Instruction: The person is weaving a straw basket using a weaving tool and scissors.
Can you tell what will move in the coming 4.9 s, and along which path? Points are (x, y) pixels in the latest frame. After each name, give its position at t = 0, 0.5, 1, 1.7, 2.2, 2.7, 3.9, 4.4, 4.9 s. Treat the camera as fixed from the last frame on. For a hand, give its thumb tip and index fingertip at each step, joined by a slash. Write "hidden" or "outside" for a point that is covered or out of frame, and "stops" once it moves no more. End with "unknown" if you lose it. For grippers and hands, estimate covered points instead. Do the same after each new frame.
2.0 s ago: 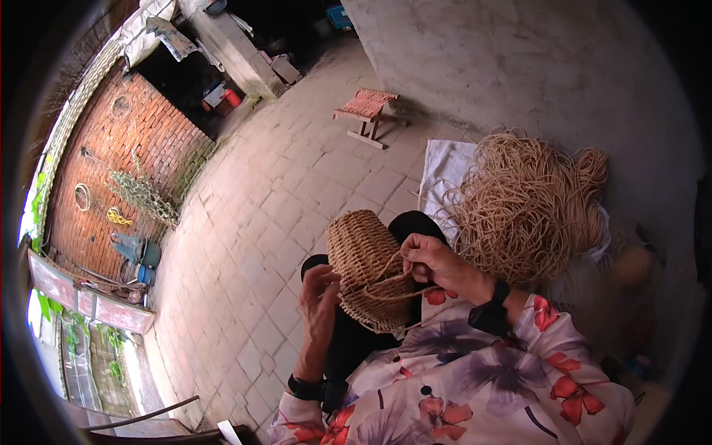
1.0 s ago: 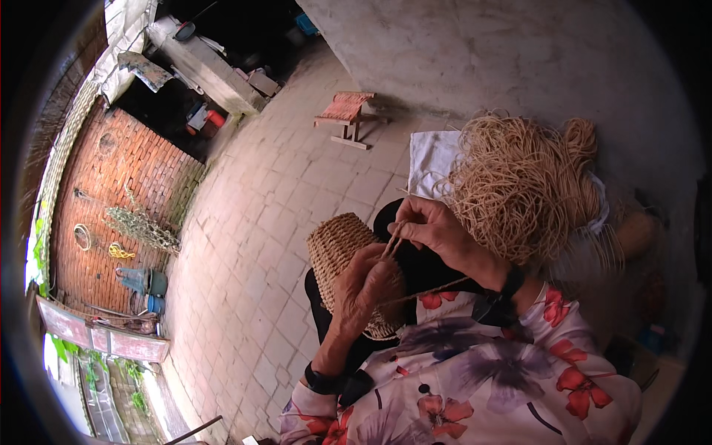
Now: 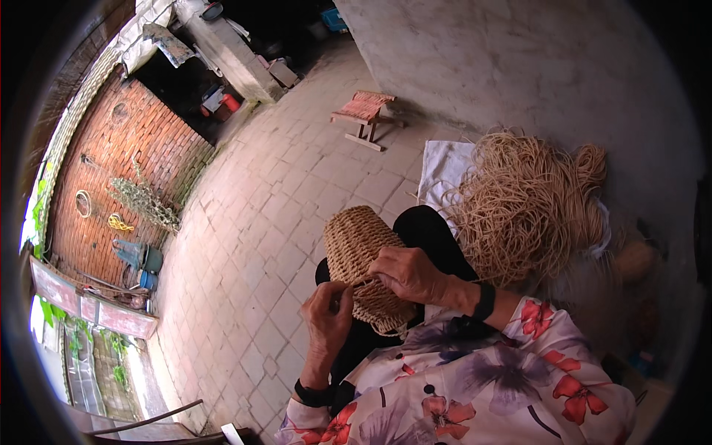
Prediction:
twisted straw cord: (362, 283) (367, 281) (376, 277) (372, 277) (360, 283) (381, 256) (307, 307) (405, 263) (395, 268)
left hand: (349, 289)/(343, 288) (354, 289)/(350, 287) (361, 283)/(362, 281) (372, 285)/(366, 256) (363, 293)/(357, 269) (380, 307)/(380, 291) (198, 346)/(184, 334) (331, 308)/(330, 291) (333, 299)/(333, 292)
right hand: (377, 278)/(371, 271) (377, 276)/(375, 270) (392, 276)/(386, 271) (388, 277)/(386, 271) (377, 282)/(376, 277) (402, 229)/(396, 226) (453, 211)/(451, 220) (442, 242)/(450, 238) (409, 262)/(414, 255)

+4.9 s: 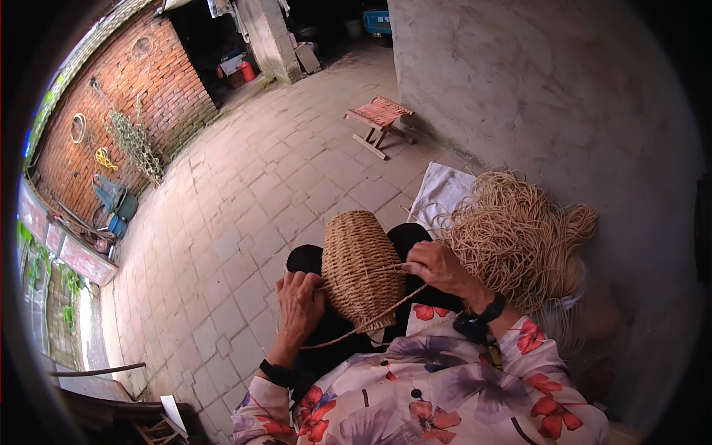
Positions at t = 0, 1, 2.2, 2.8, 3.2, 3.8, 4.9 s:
twisted straw cord: (389, 274) (390, 270) (349, 303) (350, 302) (393, 275) (417, 288) (394, 273)
left hand: (317, 291)/(320, 284) (193, 325)/(184, 314) (345, 303)/(343, 295) (341, 293)/(336, 283) (344, 291)/(339, 281) (366, 293)/(372, 285) (368, 292)/(373, 277)
right hand: (405, 271)/(410, 265) (551, 242)/(552, 245) (405, 286)/(408, 283) (376, 287)/(366, 273) (402, 257)/(404, 266) (499, 219)/(491, 218) (395, 274)/(399, 267)

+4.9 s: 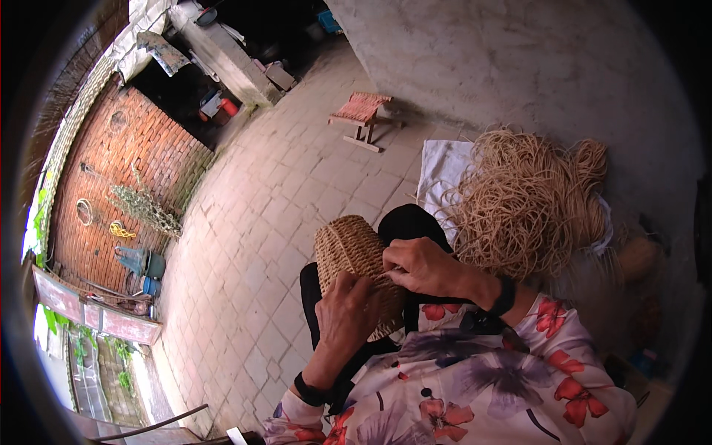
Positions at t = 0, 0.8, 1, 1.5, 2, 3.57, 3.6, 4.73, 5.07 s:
woven straw basket: (356, 273) (355, 271) (355, 271) (356, 271) (371, 273) (361, 275) (361, 274) (372, 272) (366, 279)
twisted straw cord: (389, 274) (381, 254) (382, 252) (366, 246) (448, 273) (384, 308) (384, 307) (454, 277) (415, 281)
left hand: (371, 297)/(371, 283) (367, 299)/(366, 265) (371, 297)/(368, 262) (385, 298)/(372, 258) (358, 307)/(348, 277) (367, 290)/(370, 286) (367, 289)/(371, 285) (362, 302)/(356, 274) (312, 300)/(312, 291)
right hand: (391, 274)/(393, 267) (384, 281)/(389, 274) (375, 284)/(384, 279) (386, 282)/(387, 276) (359, 291)/(359, 283) (387, 281)/(389, 275) (387, 282)/(389, 276) (384, 290)/(385, 284) (527, 224)/(531, 224)

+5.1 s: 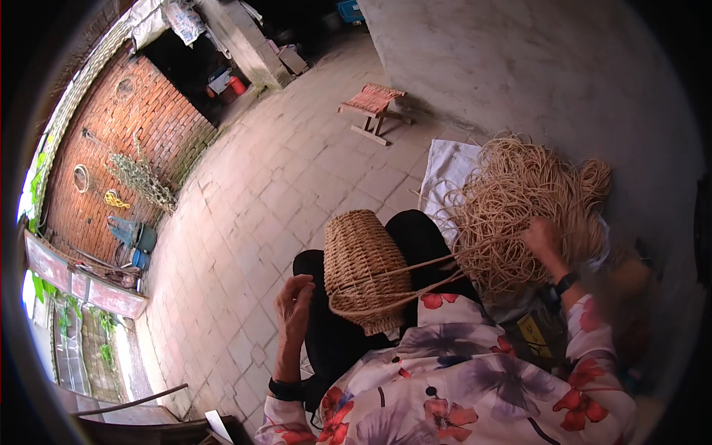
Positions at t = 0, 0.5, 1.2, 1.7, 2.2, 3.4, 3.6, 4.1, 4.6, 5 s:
twisted straw cord: (412, 278) (387, 289) (346, 316) (413, 270) (438, 260) (399, 272) (396, 271) (389, 275) (394, 274) (400, 274)
left hand: (308, 287)/(309, 278) (324, 293)/(327, 287) (329, 289)/(331, 286) (330, 290)/(331, 285) (328, 293)/(330, 287) (383, 296)/(385, 279) (382, 297)/(383, 280) (385, 297)/(379, 280) (388, 298)/(389, 274) (396, 299)/(394, 267)
right hand: (528, 233)/(532, 233) (415, 272)/(421, 271) (419, 272)/(421, 270) (518, 225)/(517, 219) (512, 241)/(514, 243) (400, 273)/(404, 270) (400, 270)/(405, 266) (392, 273)/(398, 268) (390, 277)/(395, 272) (395, 280)/(400, 272)

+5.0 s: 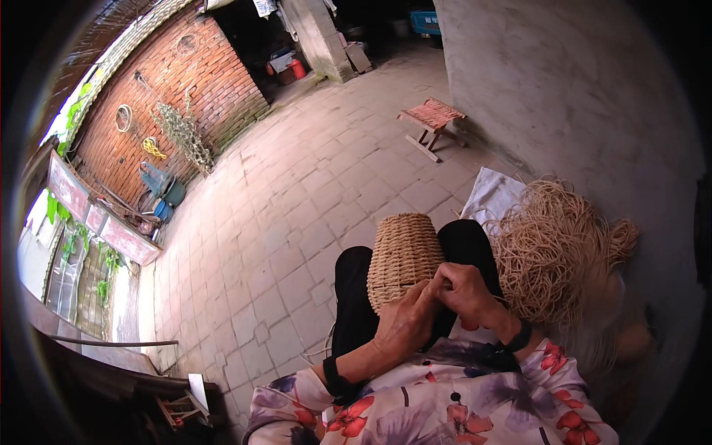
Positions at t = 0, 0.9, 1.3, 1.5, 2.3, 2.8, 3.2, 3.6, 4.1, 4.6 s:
woven straw basket: (405, 269) (409, 272) (409, 277) (409, 278) (405, 276) (415, 275) stops
twisted straw cord: (442, 285) (424, 286) (422, 286) (424, 298) (431, 300) (397, 335) (444, 278) (435, 280) (411, 287) (423, 322)
left hand: (432, 307)/(440, 277) (429, 302)/(423, 272) (422, 301)/(419, 272) (372, 292)/(369, 277) (408, 337)/(412, 328) (359, 295)/(369, 289) (418, 276)/(421, 269) (420, 284)/(417, 271) (395, 291)/(391, 283) (405, 290)/(407, 287)
right hand: (434, 290)/(441, 283) (430, 282)/(435, 278) (428, 285)/(435, 278) (457, 278)/(461, 274) (446, 279)/(453, 281) (456, 272)/(456, 269) (463, 271)/(470, 269) (447, 278)/(455, 277) (425, 289)/(430, 284) (432, 289)/(435, 285)

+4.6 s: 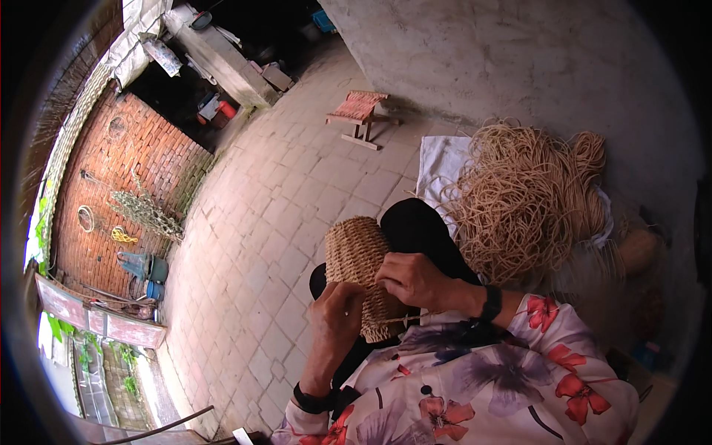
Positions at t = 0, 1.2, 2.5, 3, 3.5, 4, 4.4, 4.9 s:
twisted straw cord: (387, 319) (385, 299) (399, 278) (380, 343) (411, 271) (422, 271) (386, 280) (427, 280)
left hand: (359, 295)/(359, 292) (378, 299)/(376, 272) (331, 318)/(324, 301) (314, 302)/(310, 295) (296, 306)/(294, 301) (254, 320)/(249, 316) (285, 303)/(280, 298) (284, 312)/(279, 307)
right hand: (385, 284)/(386, 281) (389, 283)/(391, 282) (424, 259)/(431, 258) (411, 271)/(412, 266) (448, 240)/(444, 228) (543, 216)/(546, 214) (405, 272)/(413, 269) (570, 205)/(570, 201)

